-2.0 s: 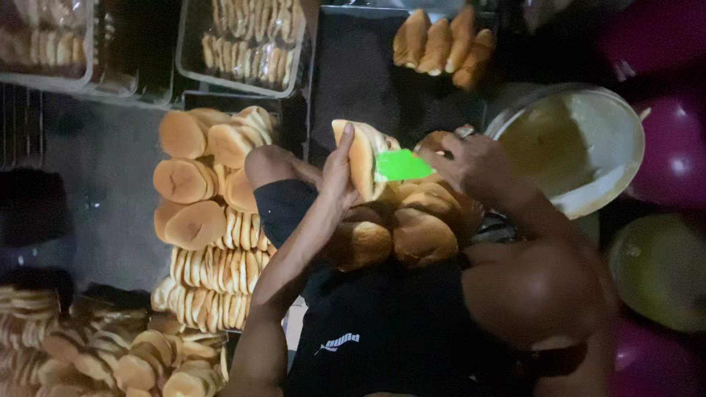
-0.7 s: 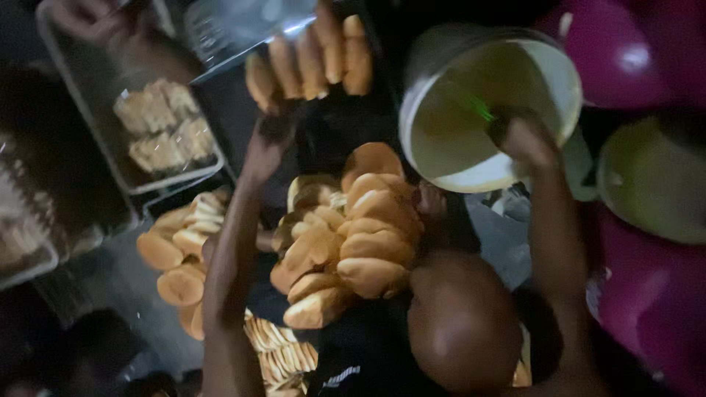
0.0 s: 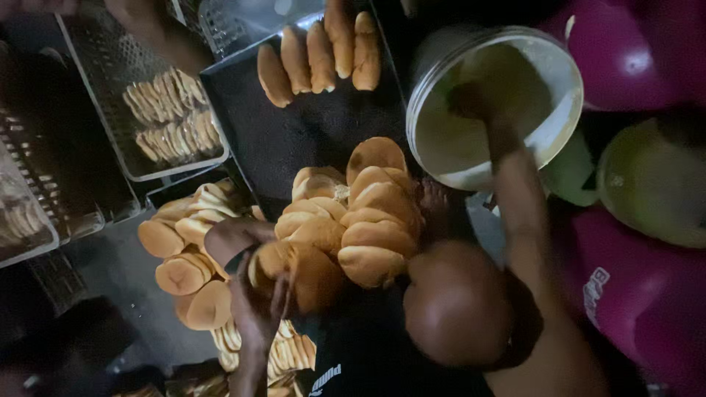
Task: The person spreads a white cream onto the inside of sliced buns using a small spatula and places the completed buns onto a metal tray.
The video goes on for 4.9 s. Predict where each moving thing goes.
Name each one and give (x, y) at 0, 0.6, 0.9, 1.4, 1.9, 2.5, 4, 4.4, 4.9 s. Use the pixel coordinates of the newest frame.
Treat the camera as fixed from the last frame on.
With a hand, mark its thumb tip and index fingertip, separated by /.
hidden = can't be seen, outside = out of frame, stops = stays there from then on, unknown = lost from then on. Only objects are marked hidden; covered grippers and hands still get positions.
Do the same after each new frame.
green spatula: (474, 116) (466, 125) (442, 141) (349, 204) (320, 220) (435, 146) hidden (440, 142) (319, 225)
sliced golden bun: (292, 276) (286, 241) (291, 238) (308, 206) (306, 209) (250, 142) (249, 91) hidden hidden
sliced golden bun: hidden hidden (313, 292) (313, 292) (313, 292) (313, 292) (301, 253) (269, 289) (292, 232)
left hand: (289, 278)/(261, 260) (318, 259)/(281, 213) (240, 231)/(282, 205) (266, 193)/(298, 177) (264, 188)/(295, 177) (262, 151)/(250, 132) (325, 284)/(324, 260) (287, 278)/(278, 257) (269, 200)/(295, 193)
right hand: (447, 100)/(451, 99) (477, 139)/(478, 135) (469, 160)/(471, 143) (378, 210)/(382, 199) (354, 204)/(329, 199) (458, 170)/(449, 150) (470, 123)/(467, 115) (477, 159)/(467, 144) (351, 209)/(327, 207)

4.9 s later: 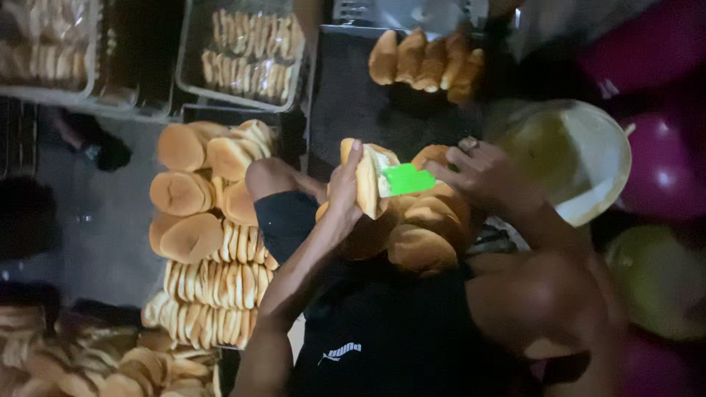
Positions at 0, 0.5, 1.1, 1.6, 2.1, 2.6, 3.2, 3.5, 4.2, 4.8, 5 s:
green spatula: (407, 179) (470, 156) (558, 214) (550, 206) (541, 199) (530, 190) (407, 168) (427, 169) (524, 195) (458, 144) (432, 144)
sliced golden bun: (368, 179) (357, 141) (358, 117) (374, 62) (374, 62) (374, 62) (374, 62) (374, 62) hidden hidden hidden
sliced golden bun: hidden (366, 225) (366, 225) (366, 225) (365, 210) (384, 176) (371, 166) (360, 151) (355, 120) (354, 60) (354, 60)
sliced golden bun: hidden hidden hidden hidden hidden (363, 227) (363, 227) (363, 227) (363, 227) (363, 227) (346, 225)
left hand: (356, 143)/(375, 152) (352, 130)/(368, 127) (352, 119)/(347, 112) (362, 186)/(366, 153) (372, 252)/(391, 205) (358, 156)/(377, 150) (359, 146)/(373, 145) (365, 150)/(365, 138) (361, 124)/(353, 119) (353, 210)/(341, 176) (353, 256)/(354, 213)
right hand: (446, 176)/(426, 164) (507, 171)/(494, 149) (557, 235)/(561, 226) (571, 189)/(570, 189) (514, 176)/(512, 174) (551, 213)/(547, 199) (443, 165)/(424, 146) (470, 164)/(450, 146) (525, 211)/(534, 199) (482, 168)/(483, 160) (454, 159)/(458, 155)

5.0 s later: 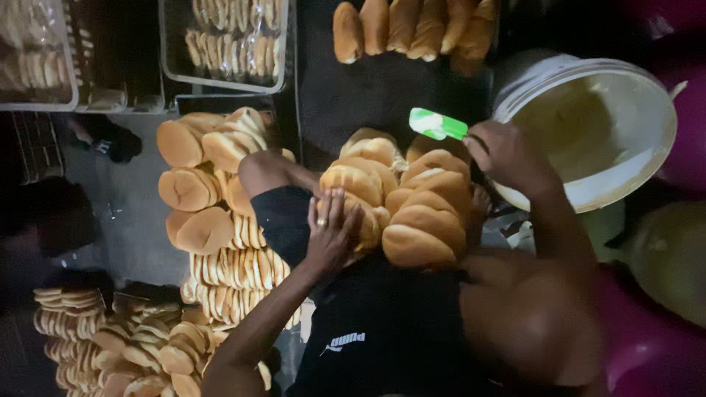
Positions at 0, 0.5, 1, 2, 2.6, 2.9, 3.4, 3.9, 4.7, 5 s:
green spatula: (438, 125) (603, 92) (587, 85) (436, 148) (429, 149) (566, 152) (586, 132) (584, 130) (580, 128) (572, 136)
sliced golden bun: (351, 225) (347, 219) (355, 189) (403, 174) (332, 132) (310, 77) (356, 57) (370, 60) (385, 2) (364, 26)
left hand: (365, 249)/(360, 207) (368, 241)/(354, 191) (348, 185)/(366, 162) (359, 145)/(403, 137) (340, 130)/(352, 113) (323, 84)/(312, 55) (350, 62)/(348, 53) (373, 104)/(359, 94) (373, 38)/(360, 17) (364, 168)/(343, 141)
right hand: (464, 141)/(469, 135) (621, 131)/(629, 121) (565, 91)/(569, 91) (471, 161)/(457, 139) (471, 153)/(455, 137) (554, 170)/(565, 162) (588, 167)/(597, 157) (573, 97)/(579, 91) (584, 142)/(577, 137) (576, 165)/(572, 164)

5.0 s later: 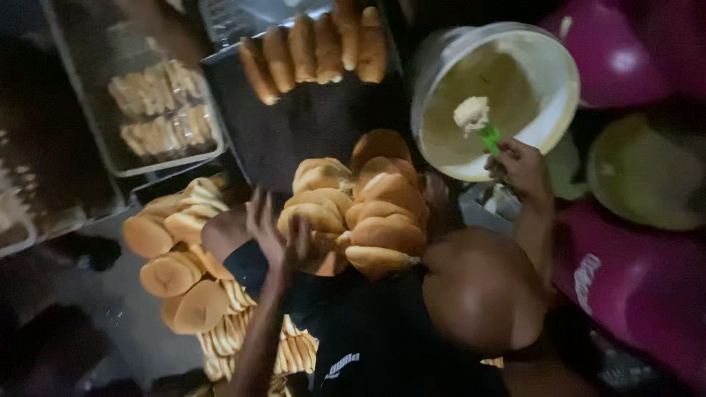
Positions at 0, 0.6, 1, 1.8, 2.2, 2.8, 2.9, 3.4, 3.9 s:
green spatula: (484, 129) (445, 146) (323, 215) (327, 218) (347, 203) (493, 162) (511, 169) hidden hidden
sliced golden bun: (317, 254) (325, 256) (288, 234) (299, 215) (286, 201) (290, 131) (308, 125) (274, 68) (274, 68)
left hand: (300, 215)/(269, 199) (332, 277)/(312, 246) (271, 249)/(293, 208) (283, 192)/(305, 179) (287, 186)/(306, 171) (301, 131)/(295, 113) (296, 123)/(289, 106) (285, 200)/(260, 186) (353, 261)/(324, 237)
right hand: (495, 154)/(493, 153) (467, 168)/(468, 163) (349, 217)/(347, 209) (368, 204)/(341, 198) (384, 197)/(363, 186) (493, 183)/(498, 174) (511, 188)/(518, 178) (493, 91)/(499, 86) (477, 98)/(480, 99)

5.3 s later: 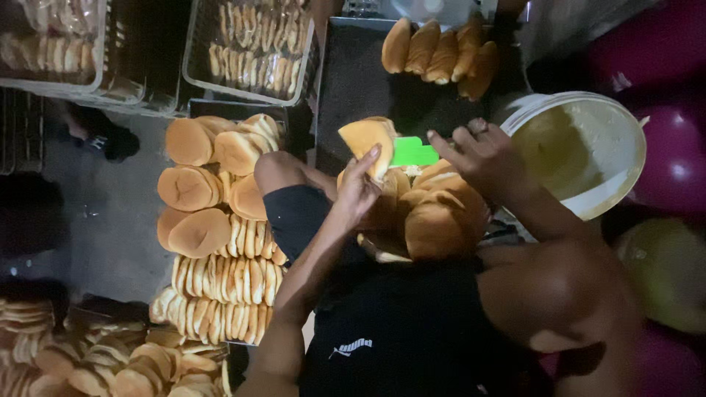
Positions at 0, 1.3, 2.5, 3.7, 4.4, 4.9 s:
green spatula: (413, 151) (551, 157) (527, 169) (535, 188) (559, 180) hidden
sliced golden bun: (368, 144) (375, 46) hidden hidden hidden hidden
sliced golden bun: (386, 179) (386, 179) (348, 191) (339, 107) (358, 70) (382, 59)
left hand: (374, 148)/(385, 138) (379, 107)/(367, 86) (321, 164)/(338, 163) (334, 107)/(335, 103) (361, 77)/(344, 80) (398, 169)/(397, 119)
right hand: (451, 153)/(432, 134) (555, 181)/(561, 176) (539, 195)/(539, 184) (541, 215)/(548, 201) (574, 206)/(579, 195) (554, 164)/(556, 157)

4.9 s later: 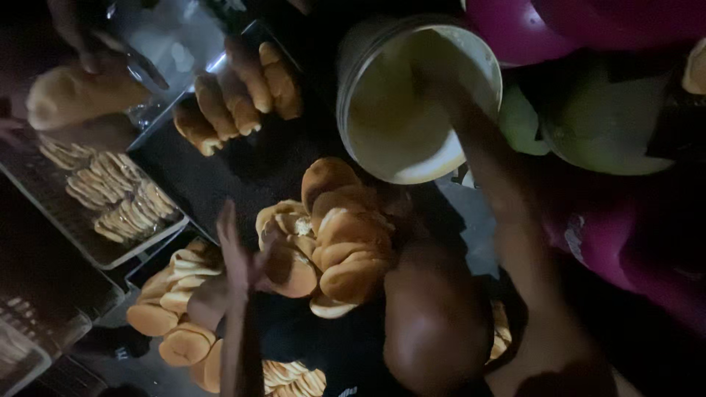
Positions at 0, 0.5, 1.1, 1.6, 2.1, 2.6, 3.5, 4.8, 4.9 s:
green spatula: hidden hidden (322, 207) (268, 246) (343, 180) (396, 147) (389, 138) (315, 211) (319, 220)
sliced golden bun: (289, 271) (285, 266) (283, 247) (246, 275) (198, 244) (209, 172) (167, 229) stops
sliced golden bun: hidden hidden hidden hidden (290, 270) (290, 270) (290, 270) (299, 229) (294, 241)
left hand: (277, 231)/(233, 201) (315, 279)/(270, 247) (237, 241)/(264, 213) (241, 260)/(252, 239) (217, 226)/(208, 214) (225, 164)/(213, 159) (331, 310)/(324, 288) (262, 245)/(276, 205) (264, 241)/(284, 202)
right hand: (414, 86)/(412, 75) (372, 98)/(369, 86) (354, 208)/(342, 193) (293, 232)/(265, 228) (374, 185)/(351, 171) (411, 168)/(408, 154) (392, 154)/(403, 155) (343, 212)/(351, 207) (350, 219)/(351, 205)

